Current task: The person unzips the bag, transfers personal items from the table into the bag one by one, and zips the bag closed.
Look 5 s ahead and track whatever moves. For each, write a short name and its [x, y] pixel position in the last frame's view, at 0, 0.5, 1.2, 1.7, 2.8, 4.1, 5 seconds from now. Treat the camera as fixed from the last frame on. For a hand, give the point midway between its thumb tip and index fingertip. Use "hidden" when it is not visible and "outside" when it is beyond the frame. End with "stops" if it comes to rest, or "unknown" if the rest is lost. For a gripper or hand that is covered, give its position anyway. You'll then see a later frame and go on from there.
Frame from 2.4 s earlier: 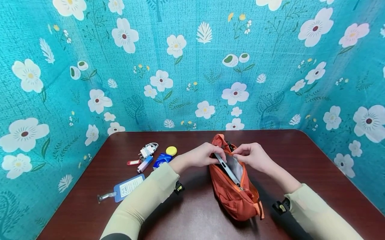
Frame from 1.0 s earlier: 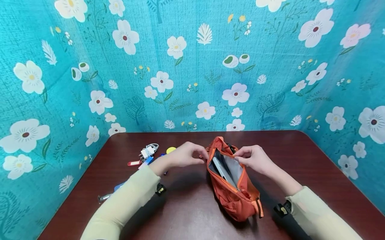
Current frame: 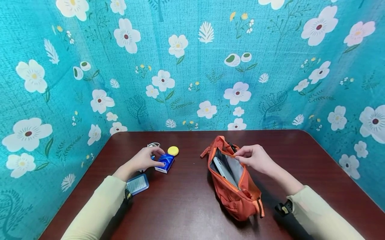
blue tissue pack: [165, 163] [165, 163] [169, 163] [171, 163] [173, 158] [210, 149] [224, 161]
left hand: [167, 159] [167, 159] [171, 160] [176, 162] [177, 156] [211, 149] [225, 159]

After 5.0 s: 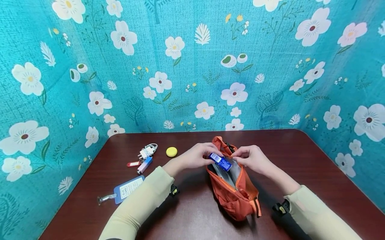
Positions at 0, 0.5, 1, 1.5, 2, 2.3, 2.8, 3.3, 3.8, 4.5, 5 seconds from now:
blue tissue pack: [221, 161] [226, 170] [227, 174] stops
round yellow case: [171, 152] [171, 152] [171, 152] [171, 152] [171, 152] [171, 152] [171, 152] [171, 151] [172, 153] [173, 151] [182, 153]
left hand: [222, 160] [227, 167] [227, 170] [225, 169] [205, 159] [192, 155] [182, 151] [178, 152] [177, 154] [178, 153] [187, 155]

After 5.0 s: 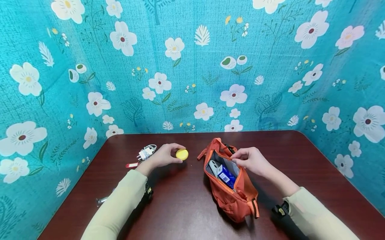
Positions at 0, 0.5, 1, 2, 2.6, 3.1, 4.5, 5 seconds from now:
round yellow case: [182, 154] [195, 158] [206, 160] [215, 164] [215, 163] [215, 163] [220, 163] [220, 163]
left hand: [187, 156] [200, 160] [210, 162] [220, 165] [218, 164] [219, 163] [195, 165] [169, 163]

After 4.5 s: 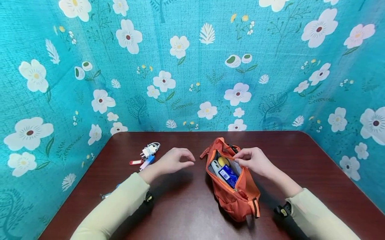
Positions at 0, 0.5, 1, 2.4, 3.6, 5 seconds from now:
pink and blue lip gloss tube: [147, 163] [148, 163] [148, 163] [150, 163] [182, 154] [215, 158]
left hand: [198, 164] [172, 161] [155, 161] [151, 166] [183, 154] [217, 157]

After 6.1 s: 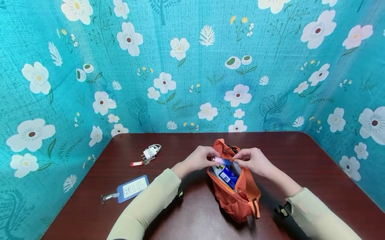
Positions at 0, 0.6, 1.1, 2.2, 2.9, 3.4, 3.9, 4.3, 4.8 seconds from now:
left hand: [223, 162] [223, 164] [222, 167] [229, 186] [231, 183] [232, 182] [233, 183] [240, 187] [238, 192]
right hand: [237, 162] [237, 162] [237, 161] [239, 164] [253, 188] [251, 201] [249, 202] stops

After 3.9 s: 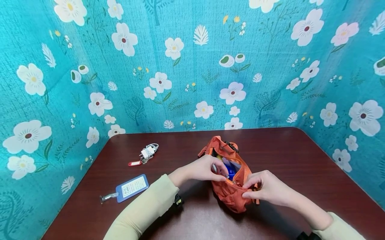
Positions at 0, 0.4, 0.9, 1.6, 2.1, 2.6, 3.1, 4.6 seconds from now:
left hand: [230, 178] [237, 181] [235, 187] [237, 188] [235, 184] [235, 182] [234, 180] [223, 164]

